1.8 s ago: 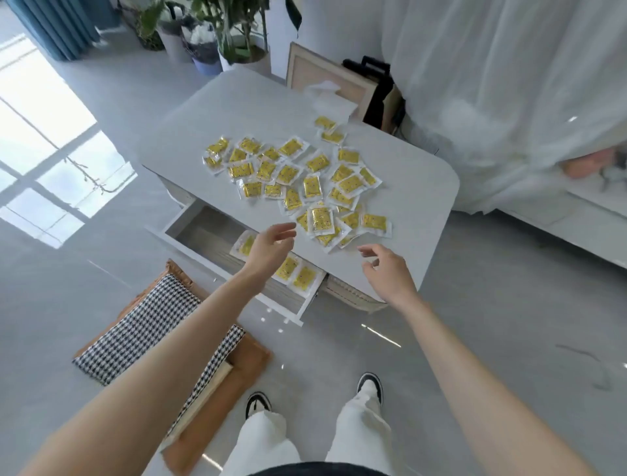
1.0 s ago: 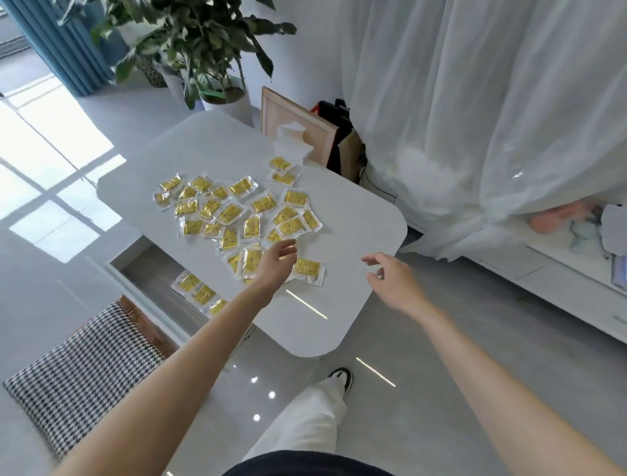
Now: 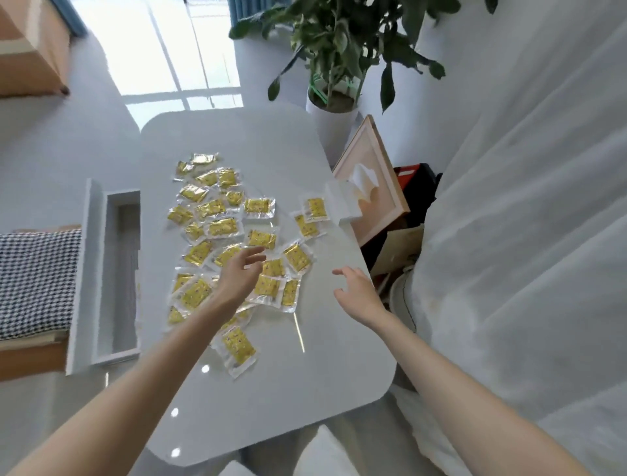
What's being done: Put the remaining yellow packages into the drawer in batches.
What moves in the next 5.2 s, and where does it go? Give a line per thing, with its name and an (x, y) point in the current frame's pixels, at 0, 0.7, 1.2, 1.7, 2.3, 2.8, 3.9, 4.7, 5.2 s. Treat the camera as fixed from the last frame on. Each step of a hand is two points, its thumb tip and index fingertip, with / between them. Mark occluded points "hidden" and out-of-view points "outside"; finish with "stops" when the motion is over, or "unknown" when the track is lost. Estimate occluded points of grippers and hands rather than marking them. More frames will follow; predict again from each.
yellow packet in clear wrapper: (297, 258) (297, 258) (300, 256) (281, 256) (283, 359) (276, 378) (262, 399) (194, 428) outside
yellow packet in clear wrapper: (315, 207) (315, 207) (316, 205) (317, 237) (334, 322) (338, 323) (324, 354) (281, 348) (113, 447)
yellow packet in clear wrapper: (307, 226) (307, 226) (302, 222) (307, 256) (322, 352) (323, 352) (319, 367) (281, 367) (114, 470)
left hand: (258, 261)/(265, 246) (284, 248)/(283, 238) (305, 259)/(284, 238) (282, 256)/(278, 251) (287, 355)/(280, 354) (279, 367)/(278, 364) (264, 394)/(263, 390) (194, 417)/(191, 409) outside
right hand: (339, 288)/(333, 271) (313, 240)/(308, 218) (313, 227)/(299, 215) (327, 255)/(307, 247) (326, 361)/(325, 340) (336, 327)/(344, 325) (314, 360)/(336, 355) (272, 372)/(273, 354) outside/(88, 456)

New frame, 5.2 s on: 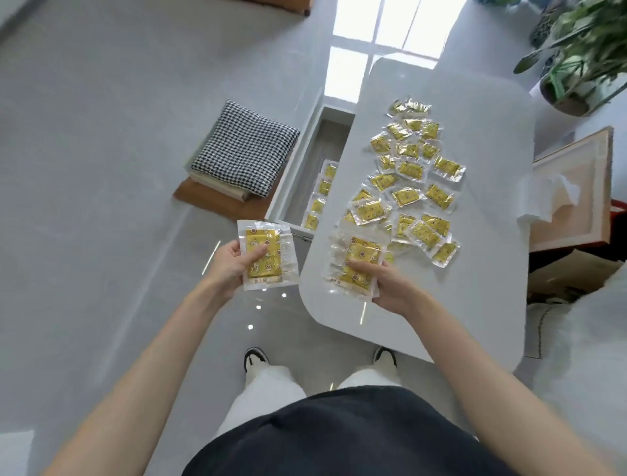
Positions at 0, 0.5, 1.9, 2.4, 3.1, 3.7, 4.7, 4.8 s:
yellow packet in clear wrapper: (263, 253) (180, 192) (263, 77) (313, 116) (345, 141) (341, 134) stops
yellow packet in clear wrapper: (362, 260) (269, 221) (281, 141) (315, 162) (342, 157) (336, 147) stops
yellow packet in clear wrapper: (351, 276) (260, 232) (274, 146) (308, 165) (334, 158) stops
left hand: (268, 249)/(266, 245) (183, 187)/(187, 186) (265, 77)/(268, 77) (315, 113)/(319, 115) (345, 134)/(351, 135) (333, 121)/(341, 122) (292, 121)/(305, 124) (303, 139)/(316, 143)
right hand: (348, 263)/(343, 256) (257, 222)/(261, 215) (275, 142)/(279, 143) (309, 156)/(313, 169) (334, 159)/(338, 163) (327, 155)/(332, 157) (316, 180)/(324, 180) (326, 200)/(333, 198)

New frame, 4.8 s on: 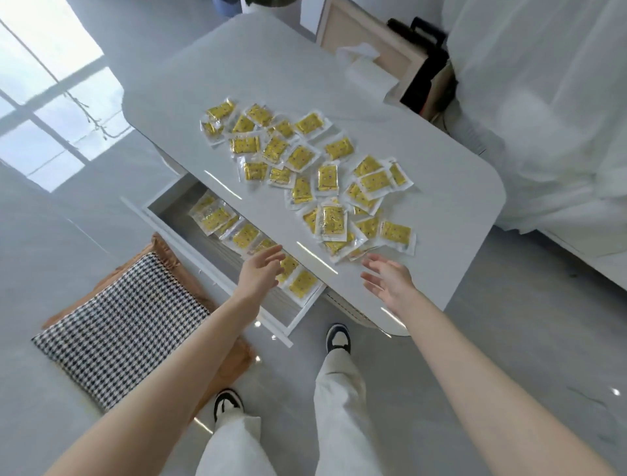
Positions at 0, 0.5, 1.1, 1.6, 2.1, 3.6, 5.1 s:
yellow packet in clear wrapper: (332, 220) (332, 220) (332, 220) (334, 223) (334, 224) (337, 257) (224, 274)
yellow packet in clear wrapper: (341, 242) (341, 242) (341, 242) (341, 242) (341, 242) (344, 254) (216, 267)
yellow packet in clear wrapper: (395, 233) (395, 233) (395, 233) (395, 233) (395, 233) (396, 263) (277, 290)
left hand: (276, 262)/(282, 246) (337, 256)/(333, 246) (336, 224)/(318, 213) (336, 229)/(317, 212) (329, 224)/(325, 220) (347, 258)/(340, 244) (223, 266)/(207, 255)
right hand: (369, 267)/(366, 258) (401, 250)/(397, 245) (361, 232)/(354, 224) (351, 243)/(355, 228) (359, 240)/(356, 231) (394, 263)/(401, 263) (271, 287)/(284, 285)

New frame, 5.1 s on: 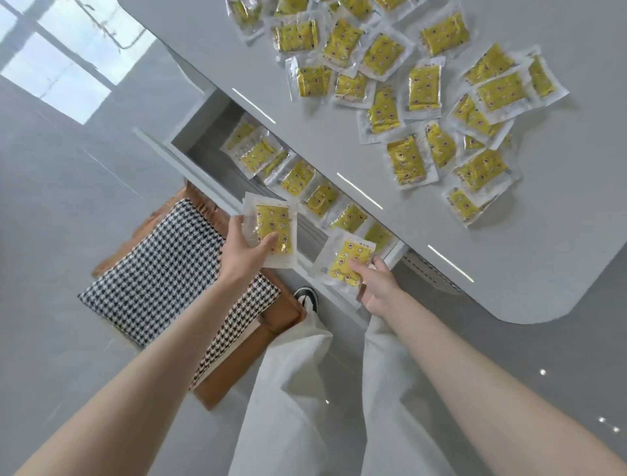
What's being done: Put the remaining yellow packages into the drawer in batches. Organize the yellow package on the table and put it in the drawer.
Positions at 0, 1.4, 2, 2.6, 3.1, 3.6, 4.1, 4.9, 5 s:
yellow packet in clear wrapper: (272, 229) (329, 201) (330, 208) (330, 208) hidden hidden hidden hidden hidden
yellow packet in clear wrapper: (268, 236) (318, 199) hidden hidden hidden hidden hidden hidden hidden
yellow packet in clear wrapper: (350, 262) (349, 221) (349, 221) hidden hidden hidden hidden hidden hidden
left hand: (279, 234)/(254, 217) (313, 214)/(303, 214) (309, 198)/(312, 191) (485, 212)/(478, 186) outside outside outside (613, 83)/(579, 97) (581, 87)/(556, 101)
right hand: (343, 261)/(357, 253) (344, 240)/(338, 239) (369, 238)/(363, 230) outside outside outside outside outside (613, 36)/(591, 45)

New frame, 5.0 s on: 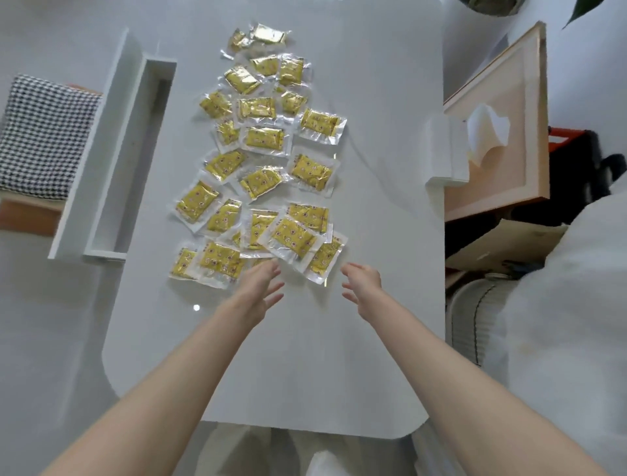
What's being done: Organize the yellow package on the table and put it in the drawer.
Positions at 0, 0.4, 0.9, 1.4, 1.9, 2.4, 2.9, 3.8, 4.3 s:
yellow packet in clear wrapper: (294, 236) (294, 235) (270, 252) (257, 254) (249, 254) (218, 266) outside outside outside
yellow packet in clear wrapper: (325, 255) (325, 255) (349, 272) (316, 225) (316, 241) (306, 272) (171, 340) outside outside
yellow packet in clear wrapper: (309, 217) (309, 217) (309, 217) (298, 213) (304, 222) (307, 257) (181, 317) outside outside
left hand: (278, 263)/(278, 263) (296, 243)/(289, 255) (261, 259)/(259, 268) (244, 264)/(238, 260) (235, 266)/(234, 257) (203, 283)/(205, 273) outside outside outside
right hand: (342, 266)/(345, 265) (324, 249)/(337, 254) (365, 266)/(370, 266) (310, 207)/(300, 196) (299, 240)/(315, 212) (284, 271)/(302, 261) (139, 344)/(176, 313) outside outside

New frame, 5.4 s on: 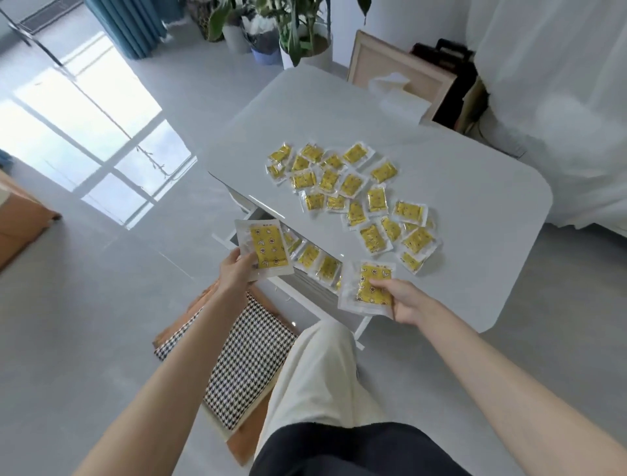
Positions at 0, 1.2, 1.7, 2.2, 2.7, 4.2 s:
yellow packet in clear wrapper: (267, 245) (287, 227) (280, 248) (290, 240) (289, 243) (284, 244)
yellow packet in clear wrapper: (370, 288) (310, 256) (309, 263) (309, 252) (304, 255) (294, 258)
yellow packet in clear wrapper: (375, 282) (314, 254) (312, 261) (313, 250) (306, 253) (297, 256)
left hand: (258, 256)/(255, 248) (279, 220)/(285, 222) (272, 246)/(276, 247) (283, 238)/(289, 237) (282, 238)/(283, 220) (272, 252)/(292, 226)
right hand: (366, 284)/(363, 282) (308, 252)/(309, 253) (306, 256)/(311, 256) (305, 247)/(313, 246) (308, 251)/(320, 244) (287, 259)/(293, 251)

